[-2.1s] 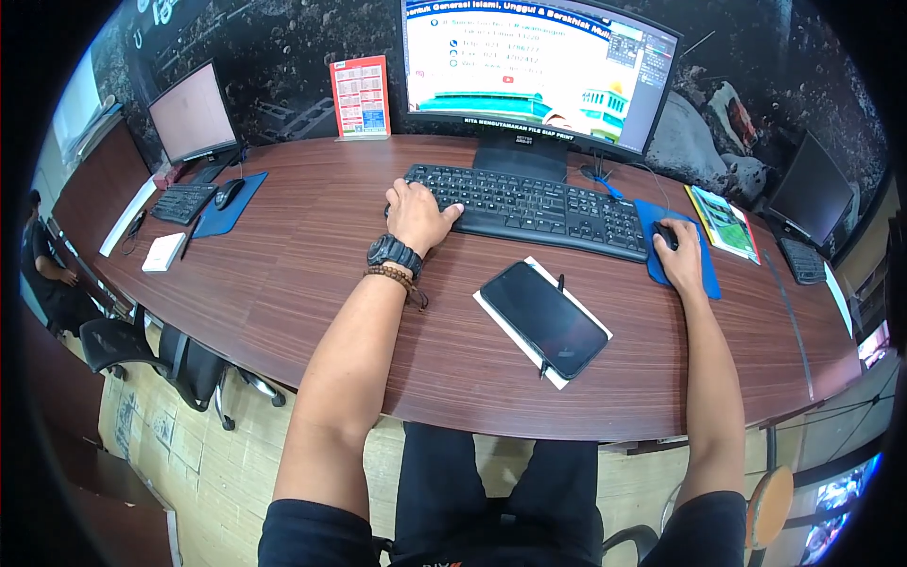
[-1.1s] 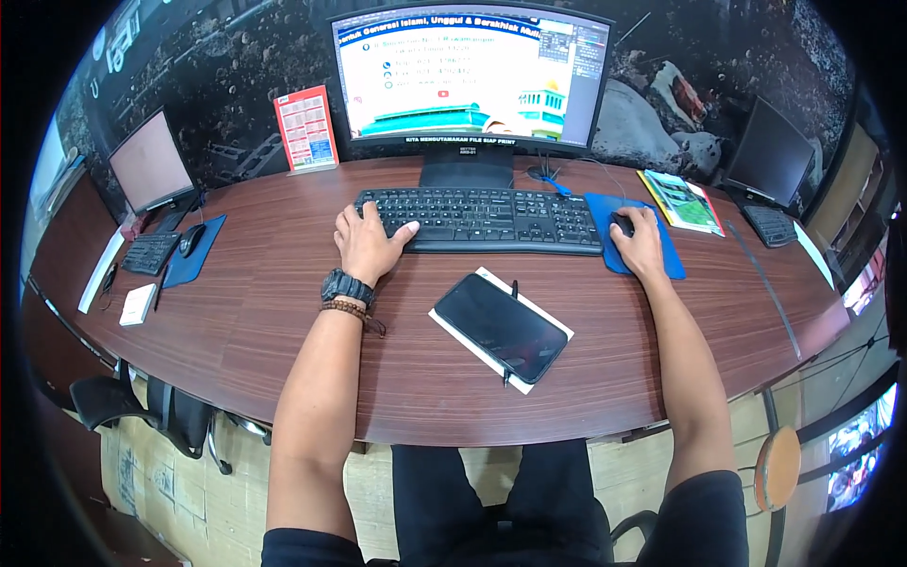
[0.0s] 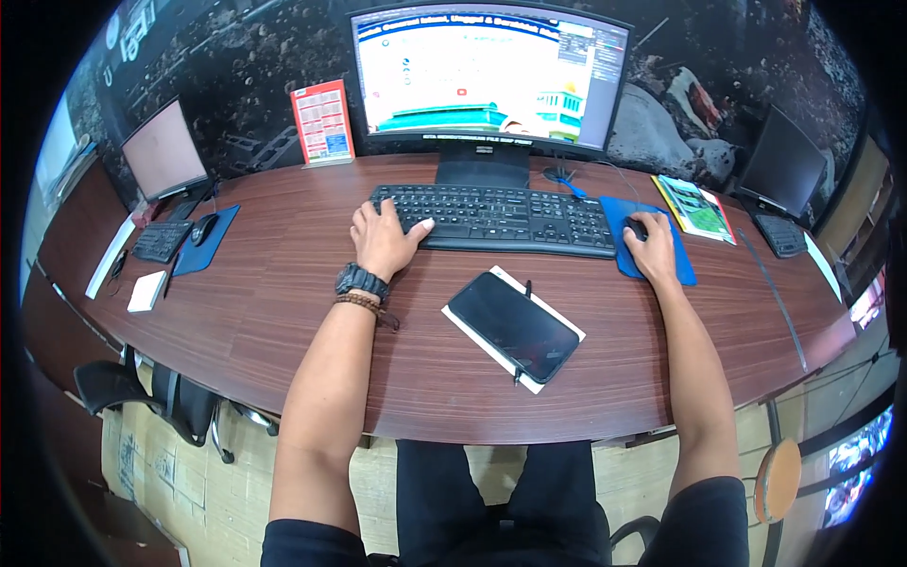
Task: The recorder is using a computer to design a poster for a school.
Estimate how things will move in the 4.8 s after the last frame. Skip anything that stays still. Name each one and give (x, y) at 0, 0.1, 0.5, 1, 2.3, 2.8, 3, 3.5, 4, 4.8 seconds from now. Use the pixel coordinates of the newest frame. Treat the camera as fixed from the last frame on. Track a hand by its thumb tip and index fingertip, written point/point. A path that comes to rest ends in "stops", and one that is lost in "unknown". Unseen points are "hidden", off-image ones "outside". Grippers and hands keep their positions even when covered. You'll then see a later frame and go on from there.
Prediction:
left hand: (427, 224)/(386, 204) (427, 224)/(386, 205) (424, 224)/(387, 205) (423, 221)/(392, 210) (420, 227)/(386, 218) (419, 225)/(383, 208) (418, 226)/(384, 208) (418, 225)/(383, 210) (421, 225)/(387, 222) (420, 226)/(387, 223)

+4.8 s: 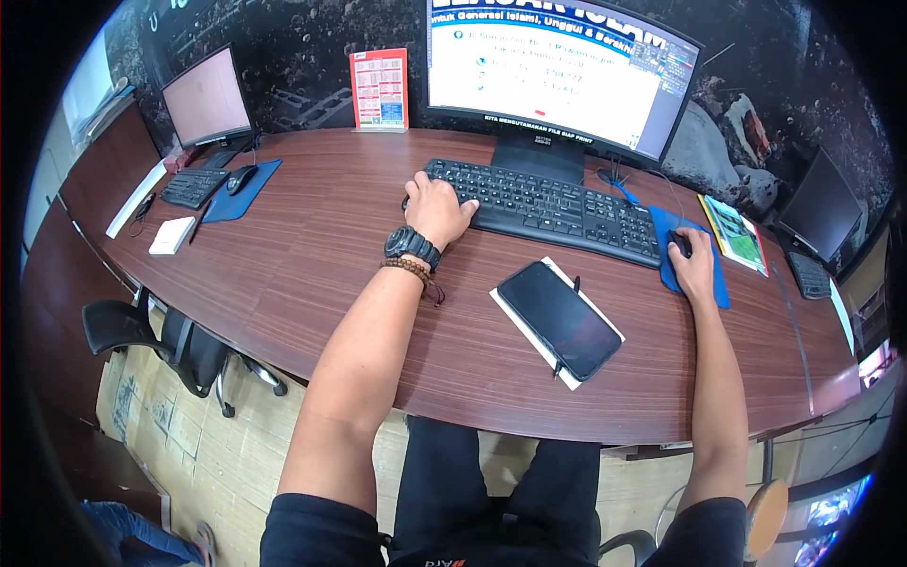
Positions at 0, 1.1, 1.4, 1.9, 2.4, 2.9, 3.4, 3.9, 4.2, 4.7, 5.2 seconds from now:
left hand: (473, 205)/(438, 198) (469, 204)/(436, 184) (468, 205)/(436, 186) (468, 206)/(437, 187) (469, 204)/(437, 186) (469, 203)/(437, 186) (469, 205)/(438, 188) (471, 205)/(443, 186) (505, 227)/(490, 194) (509, 234)/(492, 195) unknown

